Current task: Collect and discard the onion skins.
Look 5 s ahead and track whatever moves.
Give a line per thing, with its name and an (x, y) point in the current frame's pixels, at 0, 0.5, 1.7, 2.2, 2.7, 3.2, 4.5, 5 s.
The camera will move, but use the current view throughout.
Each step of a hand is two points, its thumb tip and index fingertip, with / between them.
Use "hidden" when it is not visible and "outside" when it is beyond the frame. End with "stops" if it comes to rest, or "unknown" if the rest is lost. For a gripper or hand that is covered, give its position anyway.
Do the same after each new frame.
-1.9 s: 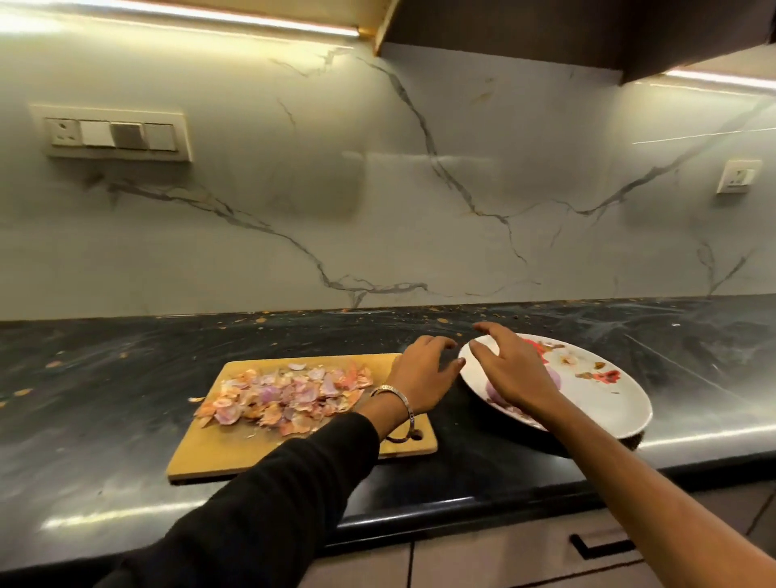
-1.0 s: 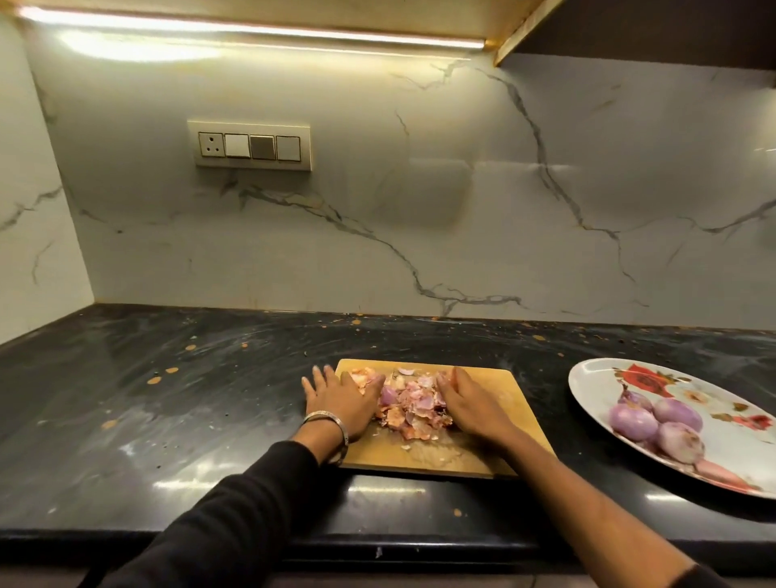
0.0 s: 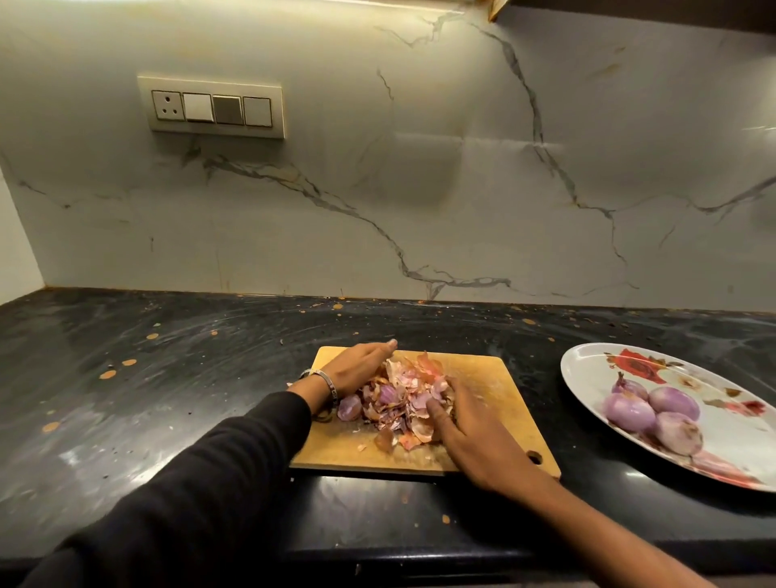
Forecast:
wooden cutting board: (418, 410) (418, 410) (418, 410) (406, 391) (408, 371) (415, 319) (417, 313) (416, 312)
pile of onion skins: (395, 400) (401, 381) (412, 450) stops
left hand: (394, 340)/(398, 351) (401, 333)/(407, 342) (402, 395)/(411, 385) (327, 358)/(311, 361) (325, 343)/(309, 330) (309, 299)/(306, 295) (307, 309)/(321, 313) (310, 325)/(312, 316)
right hand: (425, 402)/(441, 373) (425, 363)/(439, 347) (426, 398)/(421, 388) (485, 375)/(496, 365) (489, 355)/(499, 341) (520, 311)/(514, 307) (517, 322)/(507, 316) (511, 335)/(506, 325)

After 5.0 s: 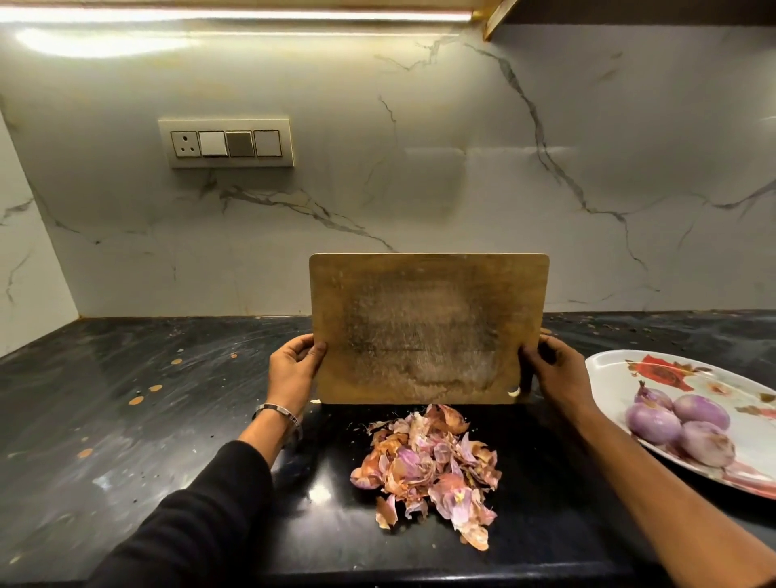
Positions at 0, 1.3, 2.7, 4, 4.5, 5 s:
wooden cutting board: (426, 329) (424, 334) (420, 355) (420, 363) stops
pile of onion skins: (428, 469) (428, 469) (428, 469) (422, 454) (429, 443) (436, 447)
left hand: (323, 345)/(325, 336) (341, 333)/(337, 335) (343, 348)/(335, 355) (428, 527)/(387, 397) (458, 514)/(415, 385) (439, 412)/(428, 397)
right hand: (524, 347)/(518, 337) (509, 329)/(504, 339) (494, 354)/(495, 364) (426, 531)/(440, 397) (425, 433)/(433, 388) (453, 387)/(429, 409)

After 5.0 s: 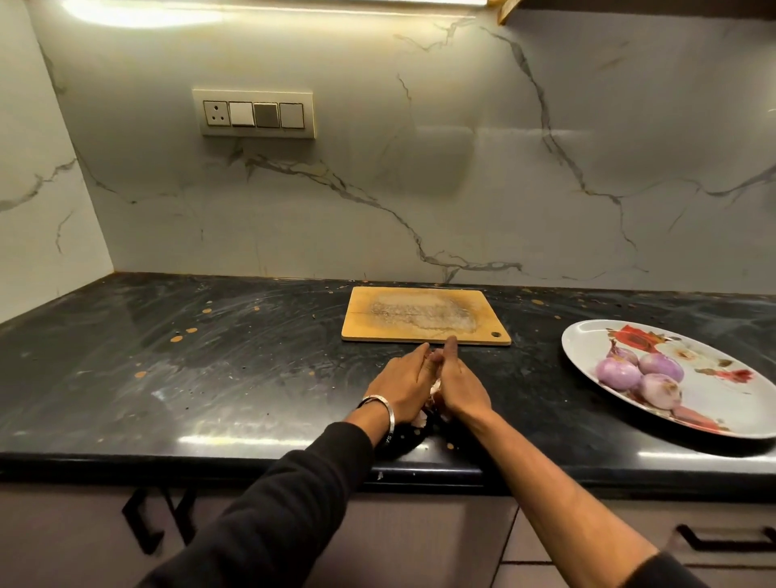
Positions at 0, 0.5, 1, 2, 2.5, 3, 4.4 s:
pile of onion skins: (433, 390) (415, 392) (414, 388) (415, 374) (421, 383) (414, 371) (335, 346)
left hand: (437, 353)/(428, 346) (415, 420)/(402, 341) (413, 342)/(402, 350) (408, 359)/(414, 357) (412, 361)/(418, 378) (406, 358)/(417, 355) (327, 331)/(329, 321)
right hand: (450, 333)/(428, 356) (414, 437)/(423, 340) (392, 403)/(401, 356) (416, 365)/(415, 373) (430, 354)/(414, 368) (427, 355)/(401, 363) (329, 331)/(317, 326)

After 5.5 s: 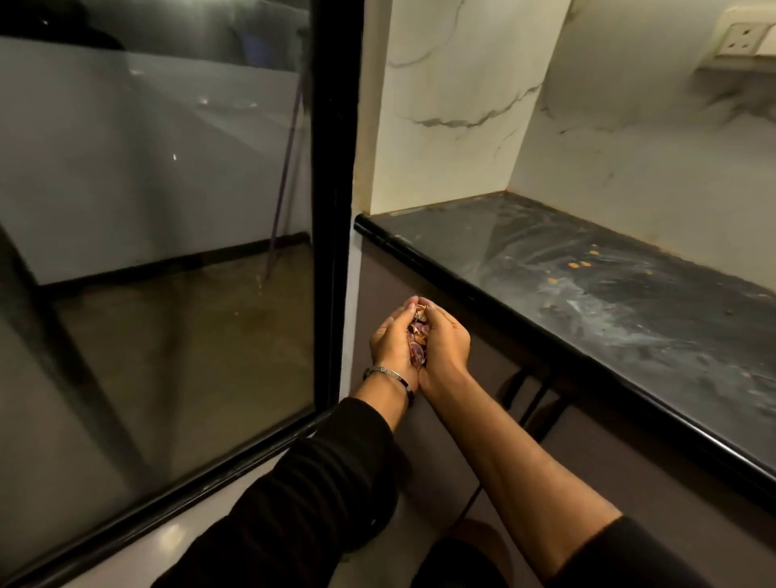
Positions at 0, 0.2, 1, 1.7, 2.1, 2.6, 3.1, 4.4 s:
pile of onion skins: (418, 336) (391, 360) (356, 441) (359, 504) (359, 504) (359, 504) hidden hidden
left hand: (420, 311)/(421, 304) (388, 332)/(389, 328) (348, 399)/(354, 398) (323, 410)/(342, 418) (343, 401)/(358, 403) (399, 329)/(412, 339) (552, 292)/(566, 311) outside
right hand: (421, 311)/(412, 304) (391, 335)/(381, 328) (355, 400)/(346, 395) (370, 414)/(359, 407) (388, 411)/(377, 401) (441, 343)/(429, 337) (605, 317)/(593, 310) outside

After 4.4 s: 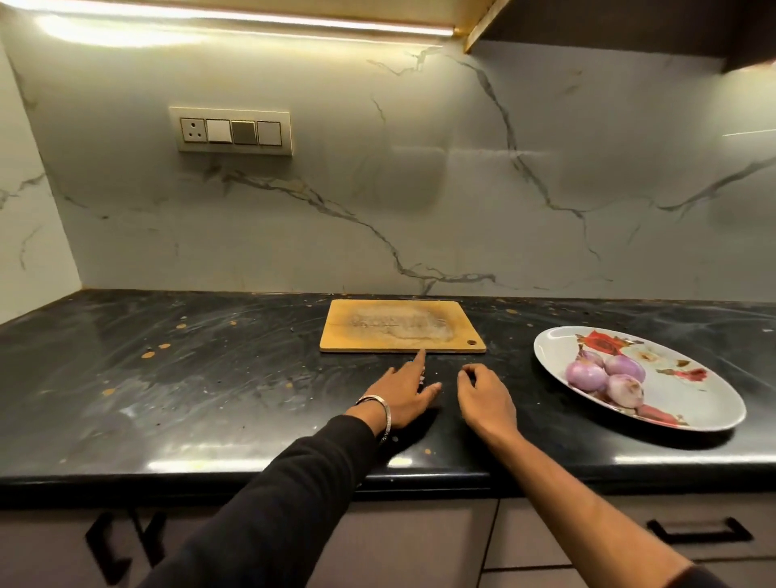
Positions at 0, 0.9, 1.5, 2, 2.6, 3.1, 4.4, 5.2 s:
small onion skin scraps: (423, 381) (388, 403) (391, 403) (364, 398) (331, 393) (324, 394) stops
left hand: (439, 383)/(418, 347) (309, 336)/(345, 344) (323, 356)/(369, 350) (331, 363)/(356, 350) (303, 359)/(344, 339) (298, 363)/(339, 340) (325, 363)/(338, 344) (313, 364)/(334, 349)
right hand: (462, 371)/(463, 368) (404, 416)/(390, 401) (419, 410)/(393, 401) (334, 396)/(319, 376) (420, 392)/(439, 378) (385, 419)/(367, 404) (324, 371)/(318, 359) (438, 398)/(446, 380)

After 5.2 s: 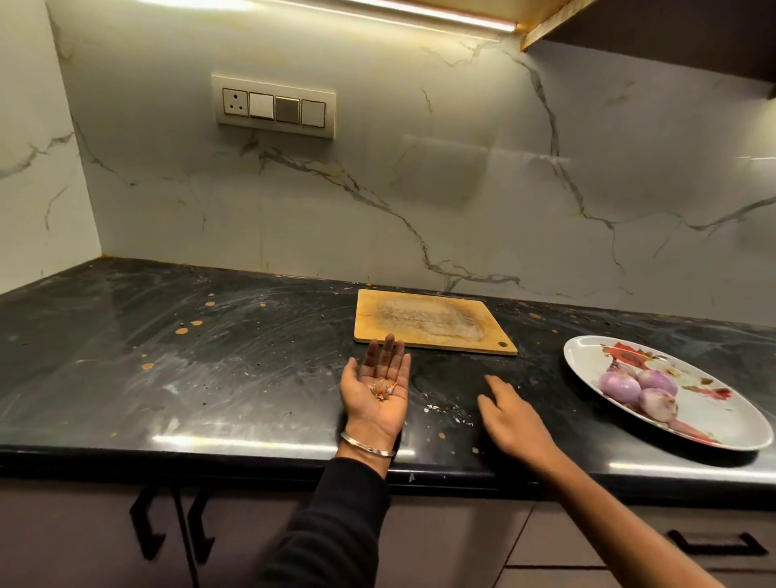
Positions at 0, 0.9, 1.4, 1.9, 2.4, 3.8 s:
small onion skin scraps: (382, 390) (373, 401) (384, 430) (420, 560) (409, 528) hidden
left hand: (360, 355)/(383, 342) (361, 363)/(380, 347) (373, 387)/(395, 367) (431, 514)/(469, 514) (414, 479)/(456, 490) (152, 562)/(232, 530)
right hand: (480, 399)/(485, 381) (446, 397)/(449, 369) (408, 394)/(409, 365) (421, 389)/(420, 367) (421, 437)/(397, 415) outside/(95, 584)

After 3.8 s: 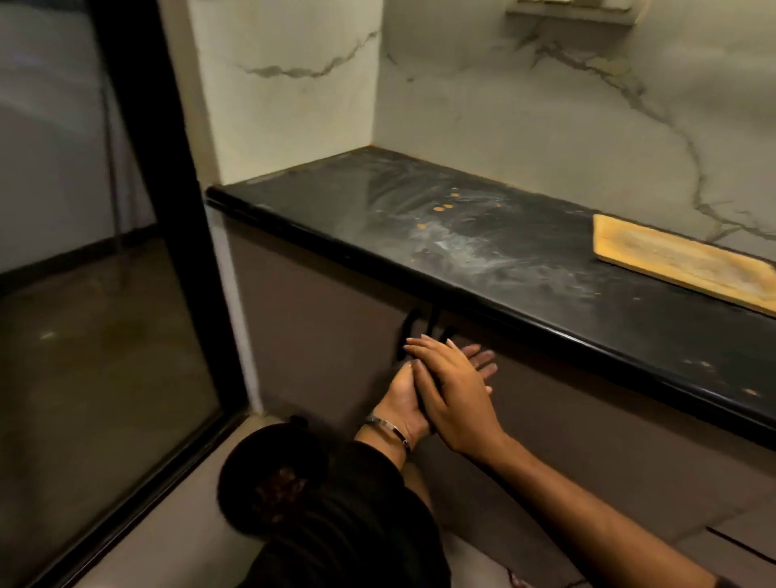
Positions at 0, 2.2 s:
left hand: (437, 346)/(480, 355) (229, 315)/(234, 358)
right hand: (421, 365)/(404, 343) (211, 321)/(201, 307)

